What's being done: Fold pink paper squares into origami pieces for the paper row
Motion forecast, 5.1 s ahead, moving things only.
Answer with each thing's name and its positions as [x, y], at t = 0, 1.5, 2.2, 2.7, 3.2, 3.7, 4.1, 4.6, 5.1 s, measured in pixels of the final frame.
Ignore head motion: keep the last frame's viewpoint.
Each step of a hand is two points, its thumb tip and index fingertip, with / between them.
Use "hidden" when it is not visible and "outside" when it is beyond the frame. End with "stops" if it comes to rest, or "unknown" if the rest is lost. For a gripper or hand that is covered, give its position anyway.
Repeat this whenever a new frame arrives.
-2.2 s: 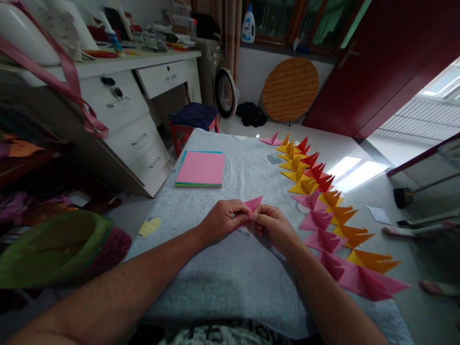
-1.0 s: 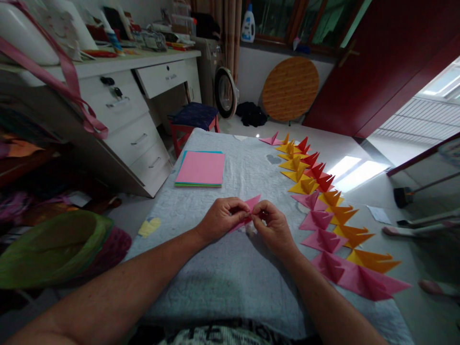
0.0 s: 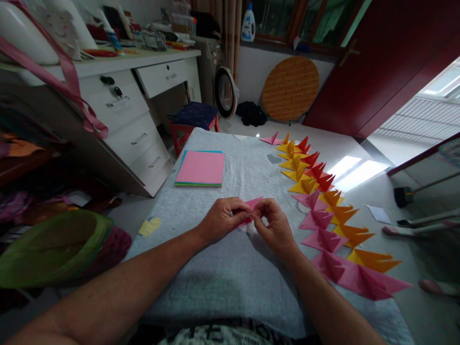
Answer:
pink origami piece: [250, 208] [249, 212] [248, 207] [255, 210] [257, 217] [260, 224] [256, 224] [248, 231] [247, 215]
left hand: [251, 215]/[253, 217] [252, 213]/[249, 200] [243, 212]/[249, 197] [235, 214]/[241, 178] [261, 234]/[256, 220] [252, 217]/[254, 218] [251, 214]/[252, 216] [247, 202]/[246, 206] [254, 207]/[253, 207]
right hand: [253, 216]/[256, 211] [261, 207]/[260, 216] [263, 208]/[256, 209] [270, 204]/[267, 201] [267, 215]/[252, 205] [259, 209]/[259, 212] [255, 210]/[258, 219] [249, 220]/[253, 224] [257, 212]/[254, 215]

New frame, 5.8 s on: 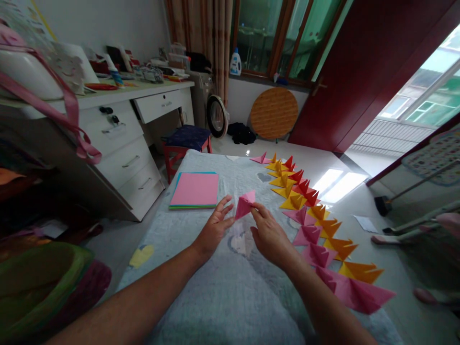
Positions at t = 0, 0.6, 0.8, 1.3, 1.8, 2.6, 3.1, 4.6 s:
pink origami piece: [245, 204] [265, 167] stops
left hand: [236, 218]/[231, 197] [240, 231]/[243, 211] [240, 231]/[245, 213] [239, 230]/[246, 216] [240, 230]/[247, 218] [241, 229]/[247, 219] [233, 236]/[237, 241] [211, 210]/[213, 206]
right hand: [255, 227]/[246, 212] [255, 178]/[263, 173] [254, 174]/[261, 171] [256, 172]/[262, 169] [256, 171]/[262, 167] [252, 178]/[256, 172] [226, 203]/[220, 197] [220, 203]/[216, 204]

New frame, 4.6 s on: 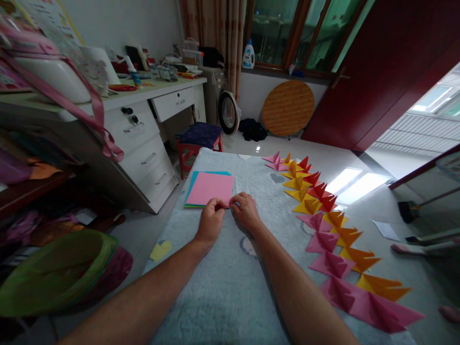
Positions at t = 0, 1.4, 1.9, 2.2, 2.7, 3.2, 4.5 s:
pink paper square: [211, 189] [219, 188] [248, 215] [255, 229] stops
left hand: [224, 211]/[226, 207] [226, 203]/[229, 202] [239, 228]/[248, 229] [243, 241]/[249, 244] [244, 245]/[245, 250] [249, 249]/[244, 251] [249, 252]/[244, 251]
right hand: [233, 204]/[229, 205] [242, 197]/[240, 198] [264, 224]/[256, 225] [269, 248]/[257, 239] [269, 244]/[260, 238] [272, 247]/[266, 247] [271, 250]/[265, 248]

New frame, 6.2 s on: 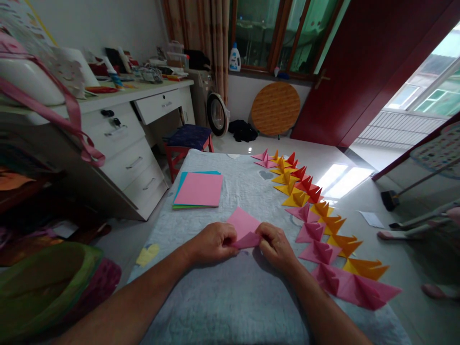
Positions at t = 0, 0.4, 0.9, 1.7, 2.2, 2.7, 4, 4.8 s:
pink paper square: [244, 229] [242, 227] [242, 225] [241, 225] [241, 225] [242, 224] [240, 223] [237, 222]
left hand: [241, 253]/[229, 251] [233, 233]/[233, 230] [226, 227]/[232, 220] [225, 226]/[232, 222] [225, 225]/[233, 221] [225, 226]/[233, 220] [255, 272]/[249, 233] [247, 283]/[240, 236]
right hand: [263, 242]/[259, 244] [259, 228]/[257, 232] [260, 228]/[259, 230] [262, 228]/[259, 229] [261, 228]/[259, 229] [261, 228]/[258, 228] [270, 229]/[267, 224] [250, 242]/[240, 240]

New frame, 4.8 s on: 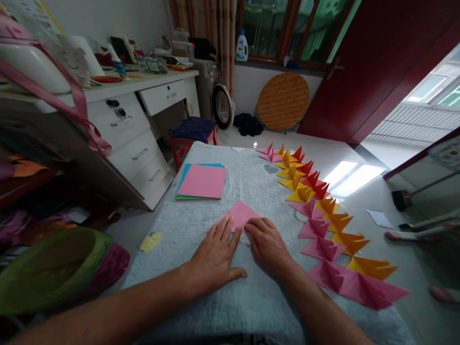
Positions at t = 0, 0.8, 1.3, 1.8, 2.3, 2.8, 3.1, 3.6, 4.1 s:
pink paper square: [239, 215] [237, 218] [238, 216] [240, 220] [240, 220] [236, 219] [237, 219] [239, 206] [235, 202]
left hand: [247, 275]/[241, 228] [212, 263]/[205, 234] [230, 259]/[227, 233] [214, 259]/[209, 236] [201, 239]/[203, 221] [217, 199]/[220, 200] [225, 208]/[224, 202] [223, 215]/[221, 199] [220, 209]/[217, 196]
right hand: [252, 235]/[242, 233] [238, 247]/[236, 233] [236, 256]/[236, 231] [266, 250]/[269, 231] [275, 242]/[281, 225] [248, 224]/[251, 207] [254, 220]/[252, 205] [265, 203]/[261, 202] [276, 207]/[263, 204]

